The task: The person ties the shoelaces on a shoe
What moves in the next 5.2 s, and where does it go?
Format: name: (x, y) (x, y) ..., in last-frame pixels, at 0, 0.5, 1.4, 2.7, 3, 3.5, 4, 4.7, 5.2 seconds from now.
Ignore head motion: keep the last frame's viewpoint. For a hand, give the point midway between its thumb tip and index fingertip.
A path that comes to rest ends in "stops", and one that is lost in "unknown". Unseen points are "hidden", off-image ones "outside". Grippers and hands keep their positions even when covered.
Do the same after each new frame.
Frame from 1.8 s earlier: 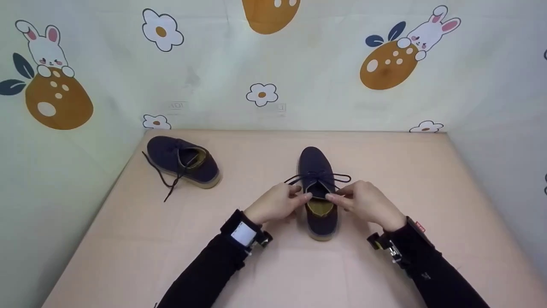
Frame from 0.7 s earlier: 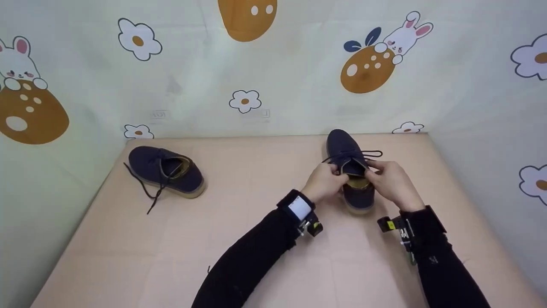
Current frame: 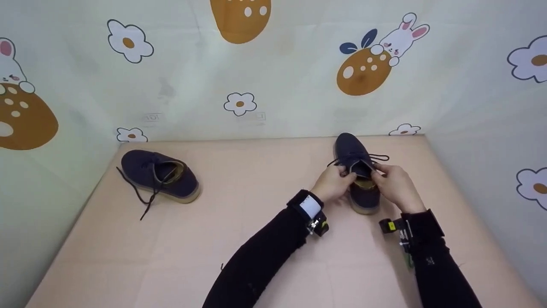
navy lace-up shoe: (161, 175) (161, 175) (161, 176) (283, 196) (293, 209) stops
left hand: (351, 176) (322, 166) (143, 175) (263, 193) (278, 208) (273, 206) (259, 185) (252, 174) (277, 192)
right hand: (369, 171) (376, 162) (338, 169) (304, 192) (303, 199) (293, 202) (307, 192) (346, 167) (344, 163)

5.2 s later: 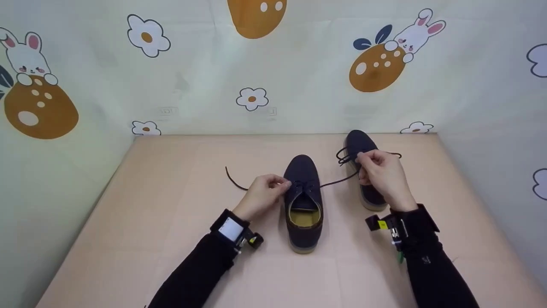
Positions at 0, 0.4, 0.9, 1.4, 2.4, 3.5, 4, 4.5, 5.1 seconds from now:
left hand: (287, 187) (294, 174) (319, 141) (302, 155) (267, 146) (285, 179) (268, 179) (289, 182) (297, 178)
right hand: (355, 159) (368, 150) (371, 148) (369, 149) (312, 170) (377, 157) (379, 166) (347, 173) (312, 182)

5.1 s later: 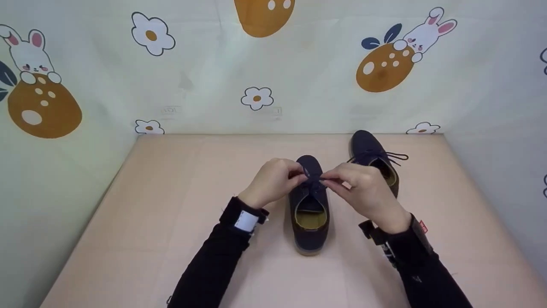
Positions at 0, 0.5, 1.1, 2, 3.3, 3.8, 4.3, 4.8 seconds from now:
left hand: (303, 180) (298, 181) (282, 178) (279, 176) (290, 190) (292, 195) (294, 170) (282, 166)
right hand: (320, 184) (328, 184) (385, 173) (329, 194) (332, 198) (332, 204) (334, 204) (341, 204)

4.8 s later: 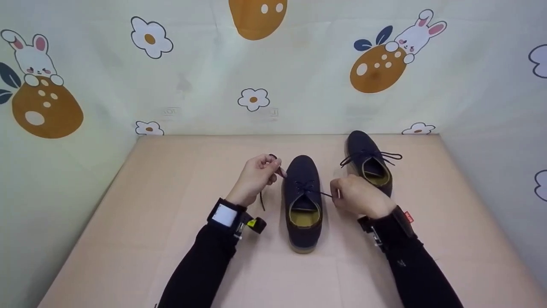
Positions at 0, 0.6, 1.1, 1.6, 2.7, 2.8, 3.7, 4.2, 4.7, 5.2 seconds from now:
left hand: (276, 165) (287, 152) (291, 193) (294, 176) (293, 184) (289, 182) (290, 201) (291, 209) (295, 180) (292, 183)
right hand: (334, 202) (337, 191) (326, 180) (334, 161) (295, 172) (295, 184) (306, 179) (307, 175) stops

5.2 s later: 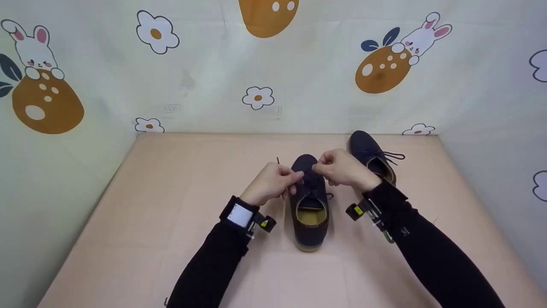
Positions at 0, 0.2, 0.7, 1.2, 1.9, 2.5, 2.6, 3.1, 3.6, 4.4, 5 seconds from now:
left hand: (299, 182) (301, 179) (311, 198) (304, 177) (303, 182) (301, 181) (301, 181) (301, 179) (303, 180) stops
right hand: (315, 173) (315, 173) (314, 171) (310, 174) (310, 197) (323, 188) (319, 186) (309, 188) (312, 193) (312, 192) (318, 186)

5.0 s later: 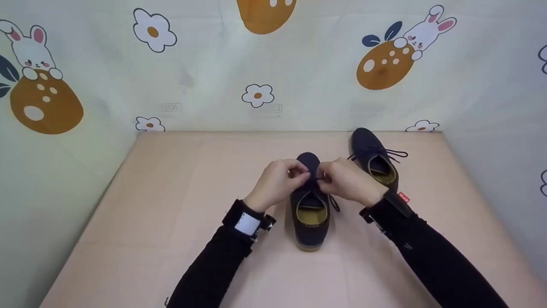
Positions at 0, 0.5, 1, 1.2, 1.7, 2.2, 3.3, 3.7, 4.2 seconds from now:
left hand: (305, 177) (312, 182) (304, 179) (307, 180) (304, 182) (299, 182) (283, 180) stops
right hand: (318, 185) (314, 180) (313, 180) (314, 180) (319, 180) (314, 185) (327, 184) stops

